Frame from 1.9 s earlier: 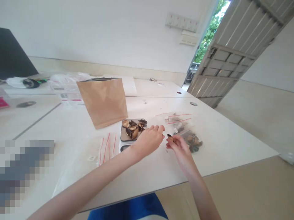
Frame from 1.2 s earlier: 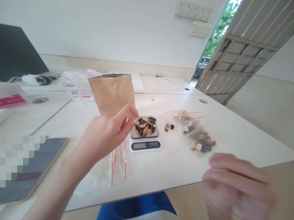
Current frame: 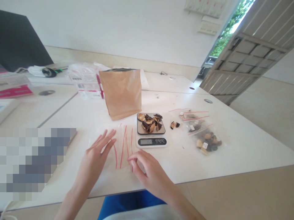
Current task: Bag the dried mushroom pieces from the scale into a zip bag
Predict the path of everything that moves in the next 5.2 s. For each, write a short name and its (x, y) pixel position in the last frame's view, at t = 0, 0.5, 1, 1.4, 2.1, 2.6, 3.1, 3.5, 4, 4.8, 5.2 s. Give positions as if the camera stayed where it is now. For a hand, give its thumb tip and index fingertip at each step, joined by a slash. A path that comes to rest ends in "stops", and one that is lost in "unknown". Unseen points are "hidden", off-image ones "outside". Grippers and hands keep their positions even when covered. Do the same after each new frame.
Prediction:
clear zip bag with red seal: (109, 153) (120, 138) (125, 127) (126, 127) (125, 128) (125, 127) (125, 126) (125, 127) (126, 128) (122, 125) (121, 124)
heap of dried mushroom pieces: (150, 123) (150, 123) (149, 122) (150, 123) (149, 117) (136, 120) (145, 122) (144, 120) (132, 114) (122, 128) (121, 129)
left hand: (113, 141)/(116, 133) (102, 119)/(113, 123) (108, 113)/(112, 119) (109, 116)/(112, 119) (110, 117)/(114, 119) (110, 117)/(113, 119) (108, 117)/(112, 120) (107, 117)/(111, 119) (109, 116)/(111, 120) (103, 117)/(106, 119) (100, 117)/(104, 119)
right hand: (134, 161)/(128, 163) (143, 132)/(151, 142) (153, 134)/(146, 127) (161, 132)/(149, 132) (154, 113)/(148, 108) (134, 114)/(131, 105) (138, 126)/(138, 117) (142, 120)/(140, 118) (123, 111)/(128, 113) (136, 116)/(134, 116) (134, 143)/(134, 144)

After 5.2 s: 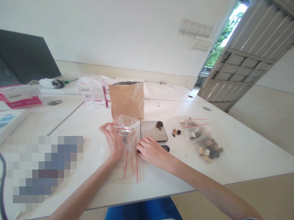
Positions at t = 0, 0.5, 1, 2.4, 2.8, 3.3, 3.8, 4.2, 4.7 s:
clear zip bag with red seal: (126, 132) (127, 132) (128, 133) (148, 157) (150, 160) (152, 159) stops
heap of dried mushroom pieces: (126, 137) (128, 138) (128, 134) (150, 164) (152, 165) (155, 163) (156, 164) (156, 162) (156, 161)
dried mushroom piece: (139, 151) (139, 112) hidden hidden hidden hidden hidden hidden hidden
left hand: (108, 126)/(111, 127) (110, 127)/(113, 128) (112, 128)/(114, 128) (125, 145)/(128, 140) (130, 142)/(135, 148) (131, 146)/(134, 150) (132, 147)/(134, 150) (133, 147)/(135, 149) (137, 149)/(133, 152)
right hand: (139, 151)/(139, 153) (145, 113)/(140, 110) (157, 127)/(155, 126) (166, 147)/(155, 148) (169, 143)/(161, 150) (169, 142)/(163, 148) (175, 144)/(167, 150) (176, 144)/(166, 149) (169, 146)/(166, 147)

